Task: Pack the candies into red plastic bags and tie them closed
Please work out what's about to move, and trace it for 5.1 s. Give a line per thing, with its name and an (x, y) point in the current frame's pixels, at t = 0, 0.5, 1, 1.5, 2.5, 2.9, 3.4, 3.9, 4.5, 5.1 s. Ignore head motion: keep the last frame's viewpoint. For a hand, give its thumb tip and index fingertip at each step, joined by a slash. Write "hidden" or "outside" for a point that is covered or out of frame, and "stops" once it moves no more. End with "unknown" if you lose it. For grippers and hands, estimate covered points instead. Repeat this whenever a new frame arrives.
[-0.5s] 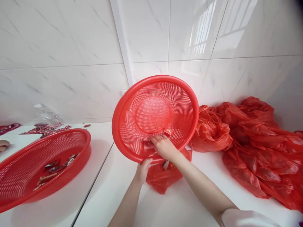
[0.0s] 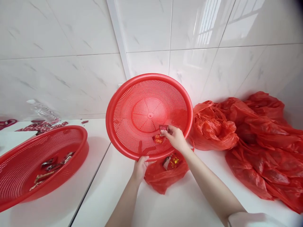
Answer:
red plastic colander basket: (150, 117) (140, 117) (153, 118) (152, 119) (150, 118) (144, 117) (143, 118) (134, 119) (165, 92) (142, 113)
red plastic colander basket: (42, 165) (42, 165) (42, 165) (42, 165) (42, 165) (42, 165) (42, 165) (42, 165) (42, 165) (84, 146)
dark red candy packet: (163, 129) (167, 167) (167, 167) (167, 167) (167, 167) (167, 167) (167, 167) (167, 167) hidden hidden
red and gold candy: (158, 139) (158, 139) (160, 137) (169, 171) (169, 171) hidden hidden hidden hidden hidden
red wrapped candy: (155, 139) (155, 139) (155, 139) (155, 139) (168, 133) (171, 161) (171, 161) (171, 161) hidden hidden
small orange-red candy: (159, 132) (159, 132) (159, 132) (159, 132) (159, 132) (159, 132) (163, 144) (178, 159) hidden hidden
left hand: (149, 156)/(151, 147) (147, 153)/(147, 144) (151, 156)/(151, 147) (151, 156)/(152, 147) (150, 155)/(151, 148) (147, 154)/(149, 148) (147, 153)/(150, 149) (140, 151)/(141, 147) (84, 158)/(87, 156) (88, 157)/(104, 150)
right hand: (162, 131)/(163, 133) (163, 141)/(166, 145) (163, 139)/(162, 140) (167, 137)/(165, 138) (166, 130)/(165, 132) (169, 143)/(167, 145) (162, 153)/(159, 148) (170, 140)/(176, 147) (190, 119)/(183, 119) (182, 131)/(175, 133)

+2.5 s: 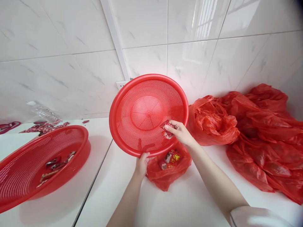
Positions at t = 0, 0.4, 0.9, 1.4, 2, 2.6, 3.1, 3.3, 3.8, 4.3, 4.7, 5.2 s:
red plastic colander basket: (149, 115) (143, 114) (142, 115) (134, 116) (162, 88) (139, 109) hidden outside (4, 214) stops
red plastic colander basket: (42, 166) (42, 166) (42, 166) (42, 166) (42, 166) (85, 145) (129, 127) stops
red plastic bag: (168, 167) (168, 167) (168, 167) (168, 167) (168, 167) (168, 167) (168, 167) (168, 167) (168, 167) (174, 167) (176, 167) (200, 165)
red wrapped candy: (168, 129) (171, 157) (171, 157) (171, 157) hidden hidden hidden hidden hidden hidden hidden hidden
small orange-red candy: (163, 136) (163, 136) (163, 140) (178, 155) hidden hidden hidden hidden hidden hidden hidden hidden
left hand: (151, 152)/(151, 145) (148, 151)/(150, 145) (147, 150)/(150, 146) (140, 148)/(142, 145) (86, 156)/(89, 154) (90, 156)/(105, 148) (123, 143)/(129, 143) (118, 145)/(125, 152) (121, 146)/(127, 155) (156, 184)/(156, 169) (153, 168)/(146, 178) (130, 129)/(130, 118)
right hand: (165, 126)/(165, 129) (169, 139)/(167, 141) (163, 149)/(160, 144) (170, 136)/(176, 143) (189, 115)/(183, 115) (181, 127)/(174, 129) (94, 198)/(92, 209) (73, 209)/(72, 220) (70, 201)/(76, 203) (192, 140)/(189, 136) (191, 144)/(192, 147) (210, 114)/(203, 107)

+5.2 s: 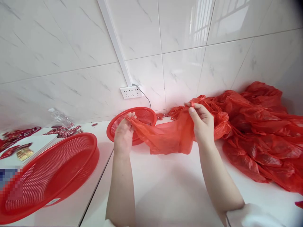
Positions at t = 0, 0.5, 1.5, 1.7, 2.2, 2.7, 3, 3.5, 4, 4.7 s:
red plastic bag: (168, 137) (148, 149) (150, 142) (148, 148) (150, 141) (163, 134) (171, 150) (243, 115) outside outside
red bag stuffed with spare bags: (214, 119) (214, 119) (214, 119) (214, 119) (214, 119) (214, 119) (214, 119) (214, 119) (214, 119) (181, 118)
left hand: (130, 124)/(131, 117) (158, 132)/(160, 134) (151, 140)/(160, 137) (153, 136)/(161, 132) (149, 132)/(155, 132) (147, 135)/(146, 146) (151, 139)/(149, 148) (147, 135)/(147, 142) (149, 139)/(148, 146) (158, 136)/(159, 127)
right hand: (191, 109)/(187, 104) (162, 133)/(152, 128) (160, 135)/(153, 122) (160, 133)/(154, 128) (174, 123)/(168, 123) (195, 117)/(187, 115) (169, 141)/(166, 129) (263, 118)/(252, 109) (293, 119)/(288, 124) (182, 127)/(183, 127)

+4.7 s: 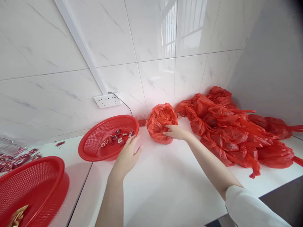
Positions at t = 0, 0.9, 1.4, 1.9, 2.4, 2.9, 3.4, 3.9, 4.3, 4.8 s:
red plastic bag: hidden (173, 120) (179, 113) (157, 131) (135, 166) (146, 163) (122, 178) (138, 174) (140, 171) (147, 160)
left hand: (141, 146)/(142, 136) (164, 134)/(159, 120) (159, 134)/(159, 122) (155, 148)/(151, 135) (139, 164)/(145, 154) (128, 176)/(131, 175) (100, 179)/(90, 176) (161, 204)/(160, 203) unknown
right hand: (165, 132)/(166, 132) (186, 112)/(185, 113) (195, 111)/(195, 107) (180, 120)/(182, 126) (149, 151)/(140, 149) (174, 151)/(164, 156) (154, 159)/(152, 163) (155, 166)/(155, 172) (157, 178)/(146, 171) (163, 159)/(160, 156)

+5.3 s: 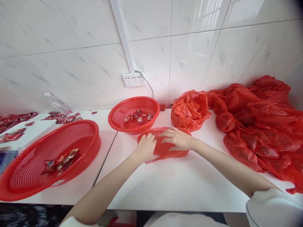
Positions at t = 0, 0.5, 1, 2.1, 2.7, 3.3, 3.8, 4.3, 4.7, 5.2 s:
red plastic colander basket: (134, 115) (134, 115) (134, 115) (132, 114) (134, 103) (143, 106) (130, 104) (135, 102) (159, 105) (142, 102)
red plastic bag: (163, 145) (160, 147) (159, 143) (150, 137) stops
dark brown wrapped candy: hidden hidden hidden hidden (148, 123) (155, 134) (160, 131) (154, 144) stops
long red candy packet: hidden hidden hidden hidden (140, 119) (140, 119) (140, 119) (140, 119) (154, 124) (153, 120)
left hand: (158, 155)/(158, 141) (153, 144)/(154, 140) (155, 154)/(156, 138) (134, 133)/(134, 130) (141, 135)/(142, 131) (144, 136)/(145, 131) (137, 135)/(138, 131) (142, 136)/(143, 132) (152, 141)/(153, 136) (143, 136)/(144, 131)
right hand: (170, 149)/(161, 144) (168, 145)/(164, 139) (170, 154)/(166, 142) (161, 135)/(157, 132) (161, 129)/(157, 129) (157, 138)/(150, 132) (160, 133)/(155, 131) (158, 129)/(155, 128) (161, 129)/(155, 127) (157, 126)/(157, 122)

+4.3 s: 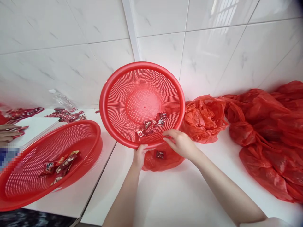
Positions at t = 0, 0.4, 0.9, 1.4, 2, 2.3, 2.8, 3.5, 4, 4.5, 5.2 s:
red plastic colander basket: (142, 105) (169, 111) (149, 106) (138, 106) (160, 106) (159, 106) (139, 104) (150, 105) (141, 105) (130, 103) (146, 104)
long red candy packet: (150, 129) (163, 134) (164, 132) (165, 148) hidden hidden hidden hidden hidden hidden hidden
red and white candy: (140, 133) (140, 133) (140, 133) (140, 133) (140, 133) (159, 145) (166, 141) (164, 156) (164, 156) (164, 156) hidden
dark red wrapped candy: hidden hidden (166, 125) (166, 125) (166, 125) (166, 125) (166, 125) (164, 130) (168, 134) (160, 152) hidden
dark candy with white emblem: (148, 124) (148, 124) (148, 124) (148, 124) (148, 124) (148, 124) (148, 124) (148, 124) (148, 124) (148, 124) (162, 140)
left hand: (148, 144)/(148, 138) (159, 151)/(160, 144) (148, 145)/(150, 138) (144, 142)/(145, 136) (160, 150)/(160, 143) (159, 150)/(159, 142) (149, 143)/(150, 137) (154, 147)/(153, 139) (149, 143)/(149, 137) (144, 141)/(143, 135) (153, 145)/(153, 138)
right hand: (166, 138)/(162, 136) (169, 137)/(162, 134) (167, 136)/(166, 130) (170, 150)/(167, 147) (161, 142)/(157, 133) (158, 155)/(153, 140) (163, 139)/(162, 130) (168, 135)/(167, 130) (168, 137)/(164, 129) (166, 143)/(163, 140) (163, 144)/(159, 130)

